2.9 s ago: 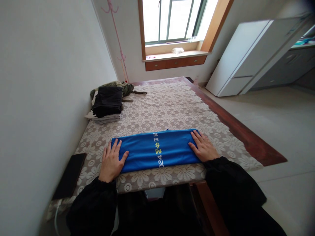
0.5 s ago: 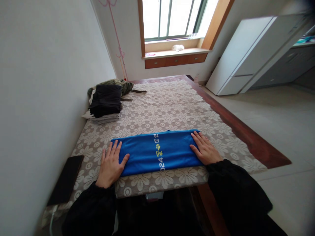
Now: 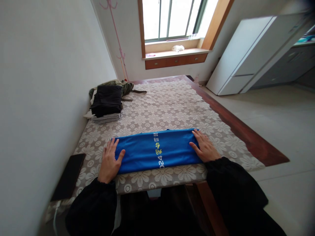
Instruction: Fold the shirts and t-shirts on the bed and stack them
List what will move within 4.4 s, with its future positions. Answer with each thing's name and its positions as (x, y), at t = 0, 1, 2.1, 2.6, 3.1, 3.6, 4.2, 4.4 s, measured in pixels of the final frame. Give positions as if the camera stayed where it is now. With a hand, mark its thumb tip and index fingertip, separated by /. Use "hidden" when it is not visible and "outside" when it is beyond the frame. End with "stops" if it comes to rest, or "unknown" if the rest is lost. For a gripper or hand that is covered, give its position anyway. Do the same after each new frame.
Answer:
blue printed sports shirt: (158, 149) (158, 149) (171, 143) (178, 145) (180, 145) stops
left hand: (122, 150)/(118, 140) (108, 174)/(108, 174) (160, 171)/(150, 154) (167, 168)/(177, 160) (166, 169)/(176, 163) stops
right hand: (191, 143)/(192, 130) (125, 181)/(121, 170) (176, 146)/(173, 131) (204, 154)/(196, 147) (202, 148)/(194, 138) (201, 149)/(195, 135) (204, 148)/(198, 135) (204, 149)/(199, 136)

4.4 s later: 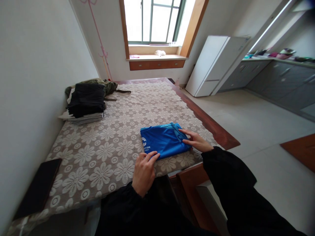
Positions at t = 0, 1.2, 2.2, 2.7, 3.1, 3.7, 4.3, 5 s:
left hand: (150, 165)/(161, 155) (150, 166)/(160, 154) (164, 153)/(165, 142) (161, 144)/(160, 131) (159, 142)/(159, 131) (158, 142)/(159, 132) (156, 139)/(157, 131) (144, 130)/(141, 130)
right hand: (182, 140)/(178, 130) (176, 138)/(174, 126) (171, 137)/(168, 127) (173, 135)/(171, 124) (182, 137)/(183, 135) (178, 136)/(182, 131) (178, 138)/(180, 129) (146, 162)/(147, 154)

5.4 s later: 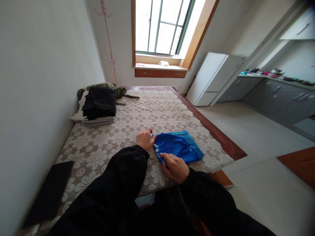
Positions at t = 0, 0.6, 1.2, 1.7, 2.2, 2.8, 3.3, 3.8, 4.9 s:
left hand: (156, 135)/(152, 133) (169, 140)/(171, 145) (173, 145)/(169, 142) (172, 152)/(169, 147) (168, 156)/(168, 141) (166, 153)/(164, 134) (162, 149)/(164, 128) (163, 149)/(161, 129) (164, 141)/(160, 130)
right hand: (164, 164)/(160, 160) (176, 156)/(176, 155) (172, 161)/(170, 151) (196, 140)/(188, 141) (192, 142)/(187, 134) (193, 148)/(185, 138) stops

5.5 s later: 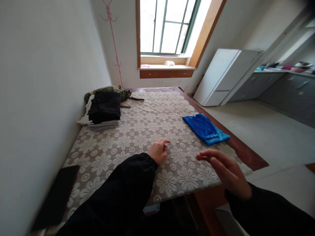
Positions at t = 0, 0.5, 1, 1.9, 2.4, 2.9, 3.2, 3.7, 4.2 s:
black t-shirt with PAWS logo: (105, 105) (105, 105) (105, 105) (132, 113) (150, 140) (155, 144) (168, 144) outside (181, 216)
left hand: (166, 149)/(171, 144) (167, 149)/(171, 144) (150, 130)/(151, 124) (156, 121)/(164, 111) (148, 136)/(147, 128) (140, 146)/(147, 137) (141, 135)/(142, 131) outside (94, 85)/(93, 90)

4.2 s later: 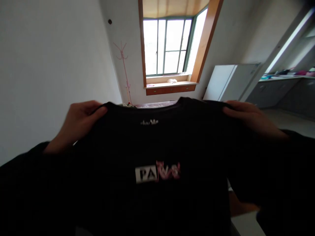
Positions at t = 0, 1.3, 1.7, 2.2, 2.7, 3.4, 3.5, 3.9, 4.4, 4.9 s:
black t-shirt with PAWS logo: (157, 180) (156, 163) (156, 162) (155, 162) (154, 162) (154, 161) (154, 161) (156, 165) stops
left hand: (112, 105)/(111, 107) (111, 199)/(103, 204) (116, 184)/(113, 184) (126, 157)/(123, 159) unknown
right hand: (219, 109)/(214, 110) (205, 187)/(203, 184) (207, 169)/(210, 172) (183, 142)/(184, 143) (198, 136)/(200, 134) (200, 167)/(204, 170) (199, 167)/(203, 172) (207, 178)/(213, 183) (181, 133)/(180, 133) (178, 133)/(179, 133)

